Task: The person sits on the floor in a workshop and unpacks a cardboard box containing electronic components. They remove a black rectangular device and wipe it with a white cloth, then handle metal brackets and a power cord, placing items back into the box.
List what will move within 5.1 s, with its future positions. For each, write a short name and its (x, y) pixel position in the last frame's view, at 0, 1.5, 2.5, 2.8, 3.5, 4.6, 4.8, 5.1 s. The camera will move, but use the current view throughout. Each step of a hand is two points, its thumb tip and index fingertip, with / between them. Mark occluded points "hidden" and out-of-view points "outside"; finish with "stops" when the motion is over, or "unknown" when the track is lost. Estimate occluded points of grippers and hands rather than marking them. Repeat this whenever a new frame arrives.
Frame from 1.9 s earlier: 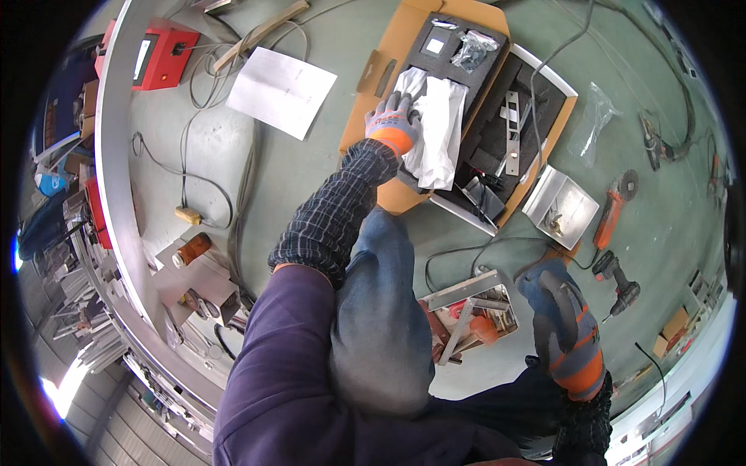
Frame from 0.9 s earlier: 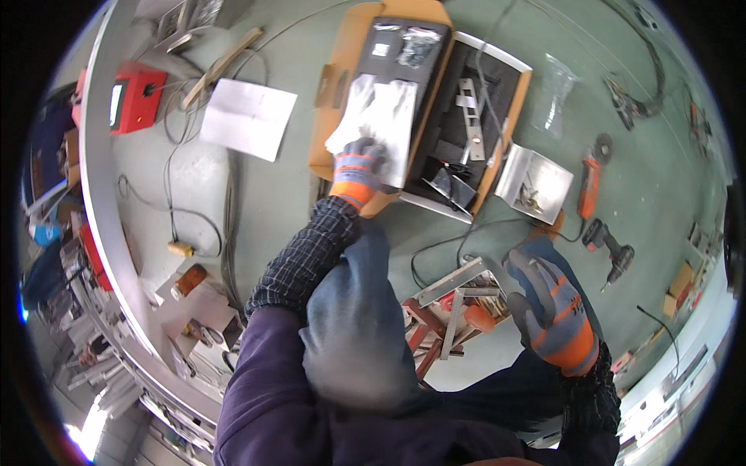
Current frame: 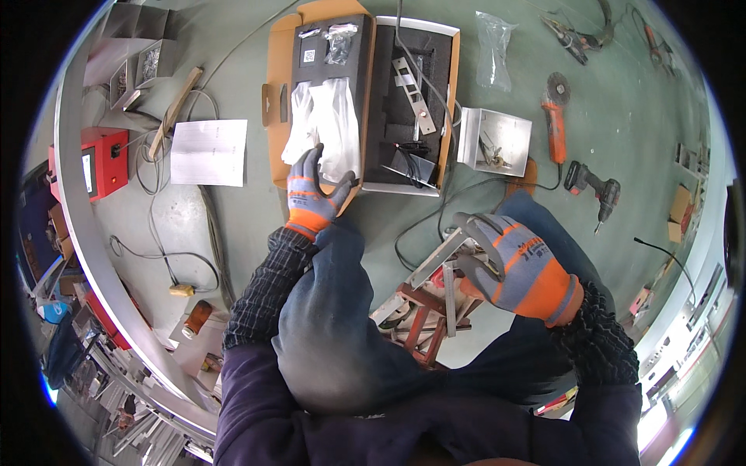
slotted metal strike plate: (414, 96) (380, 100) (430, 145) (436, 158) (352, 110) (446, 126) (483, 146) (460, 137)
long narrow silver metal strip: hidden (381, 107) (436, 121) (457, 123) (435, 102) (600, 59) (633, 71) (640, 86)
left hand: (350, 178)/(320, 147) (385, 108)/(387, 108) (466, 127)/(473, 107) (470, 182)/(495, 135) (414, 72)/(438, 61) (494, 108)/(495, 65) (447, 40)/(519, 61) (355, 14)/(513, 46)
right hand: (470, 270)/(471, 223) (482, 309)/(478, 258) (459, 239)/(450, 232) (490, 231)/(480, 231) (500, 234)/(481, 214) (583, 196)/(541, 199) (598, 195)/(558, 199) (603, 191)/(562, 192)

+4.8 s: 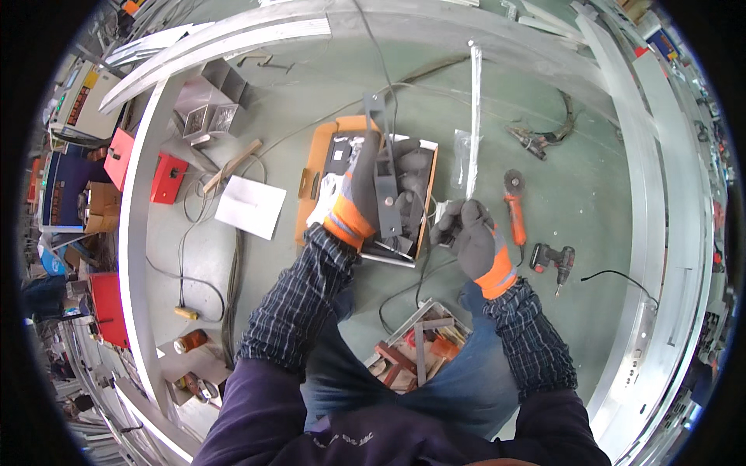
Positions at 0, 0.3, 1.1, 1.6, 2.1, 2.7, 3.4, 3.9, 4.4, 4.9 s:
slotted metal strike plate: (384, 167) (379, 166) (369, 153) (378, 143) (397, 153) (388, 184) (367, 345) (392, 354) (386, 352) (293, 319)
long narrow silver metal strip: (474, 126) (484, 132) (418, 145) (400, 162) (407, 153) (602, 126) (674, 278) (671, 295) (676, 297) (681, 220)
left hand: (372, 135)/(413, 142) (350, 127)/(409, 136) (389, 153)/(397, 143) (404, 162)/(408, 142) (406, 165)/(414, 146) (400, 183)/(401, 172) (389, 359)/(394, 352) (412, 374)/(416, 362) (406, 372)/(412, 359) (314, 339)/(307, 323)
right hand: (471, 199)/(449, 208) (479, 199)/(455, 207) (451, 220)/(436, 224) (427, 239)/(427, 231) (429, 239)/(427, 231) (545, 215)/(528, 209) (582, 370)/(570, 366) (584, 382)/(571, 369) (591, 373)/(575, 359) (613, 313)/(612, 299)

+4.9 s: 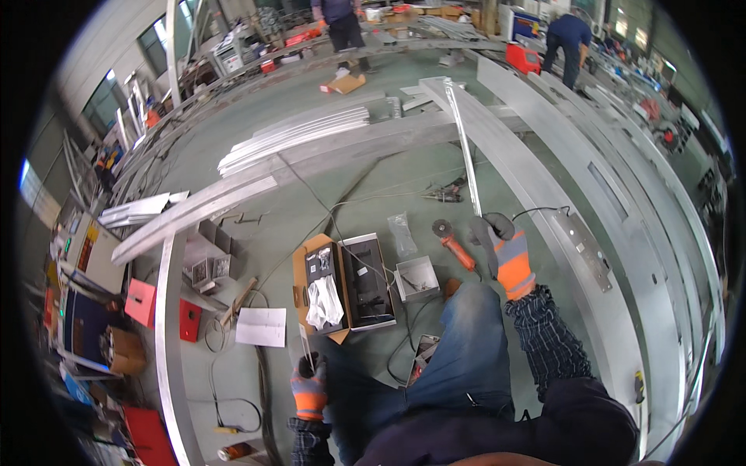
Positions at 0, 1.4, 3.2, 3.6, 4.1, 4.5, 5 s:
slotted metal strike plate: (308, 352) (326, 346) (380, 335) (526, 284) (617, 319) hidden hidden
long narrow silver metal strip: (467, 154) (506, 141) stops
steel mortise lock body with black cable: (584, 248) (584, 248) (584, 248) (584, 248) (584, 248) (584, 248) (573, 232)
left hand: (325, 361)/(318, 355) (336, 361)/(324, 353) (385, 344)/(387, 333) (497, 328)/(493, 300) (378, 337)/(381, 334) (368, 357)/(373, 344) (372, 364)/(375, 356)
right hand: (475, 230)/(479, 228) (619, 138)/(638, 79) (531, 325)/(538, 287) (542, 337)/(547, 320) (614, 351)/(622, 343) (600, 275)/(618, 260) (573, 255)/(595, 236)

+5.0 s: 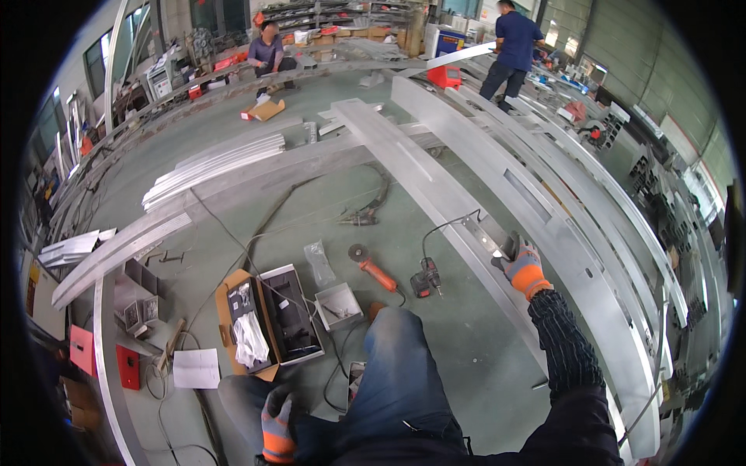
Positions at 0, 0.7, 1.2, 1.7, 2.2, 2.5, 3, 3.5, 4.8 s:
steel mortise lock body with black cable: (492, 241) (329, 322) (274, 284) (266, 302) (282, 306) (276, 305) (273, 307) (275, 298) (240, 304)
left hand: (295, 399)/(297, 390) (290, 286)/(279, 259) (275, 323)/(271, 310) (229, 303)/(226, 297) (272, 328)/(270, 319) (300, 341)/(298, 331) (300, 334)/(302, 330) (310, 335)/(309, 330) (270, 333)/(265, 316)
right hand: (496, 264)/(518, 241) (449, 292)/(434, 267) (306, 293)/(306, 285) (283, 312)/(289, 318) (298, 319)/(301, 316) (291, 316)/(299, 319) (286, 318)/(292, 319) (287, 313)/(299, 301) (286, 308)/(266, 308)

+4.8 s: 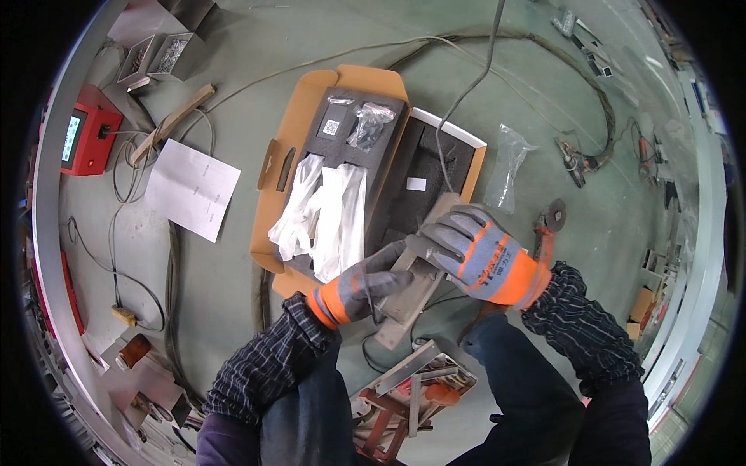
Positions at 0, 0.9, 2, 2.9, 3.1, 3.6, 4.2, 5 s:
steel mortise lock body with black cable: (417, 270) (405, 208) (414, 195) (414, 191) (416, 192) (410, 204) (419, 188) (419, 183)
left hand: (395, 297)/(408, 251) (403, 265)/(409, 238) (412, 288)/(401, 264) (408, 291)/(400, 271) (410, 293)/(405, 272) (407, 304)/(404, 283) (413, 305)/(405, 280) (411, 306)/(408, 291)
right hand: (458, 268)/(424, 241) (411, 235)/(414, 213) (425, 190)/(426, 188) (425, 203)/(429, 179) (429, 191)/(429, 184) (423, 193)/(418, 201) (428, 177)/(431, 183) (399, 206)/(434, 186)

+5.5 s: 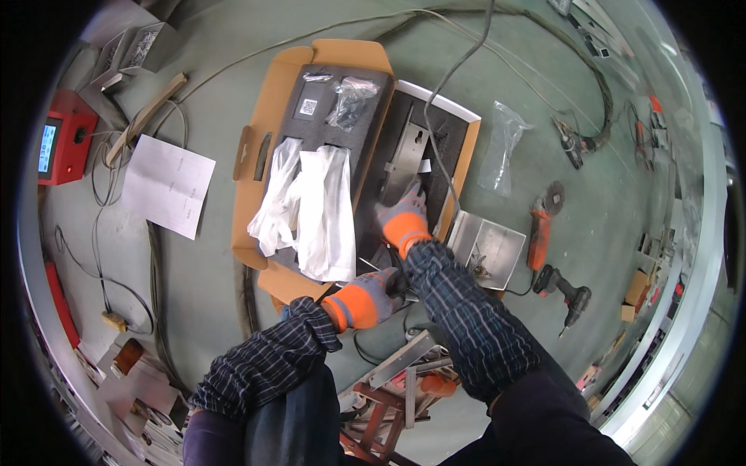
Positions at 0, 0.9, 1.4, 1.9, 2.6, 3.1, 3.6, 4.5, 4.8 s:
steel mortise lock body with black cable: (404, 163) (407, 161) (422, 169) (411, 178) (436, 304) (426, 293) (413, 199) (428, 257) (462, 312)
left hand: (401, 298)/(397, 281) (399, 317)/(400, 308) (405, 299)/(396, 265) (403, 287)/(401, 255) (388, 257)/(388, 229) (339, 203)/(321, 169) (404, 321)/(424, 297) (338, 235)/(351, 208) (382, 309)/(403, 252)
right hand: (376, 204)/(415, 185) (383, 182)/(426, 168) (413, 174)/(431, 172) (421, 172)/(411, 192) (463, 300)/(447, 258) (457, 315)/(436, 294) (430, 221)/(414, 220) (442, 258)/(426, 235) (484, 305)/(459, 274)

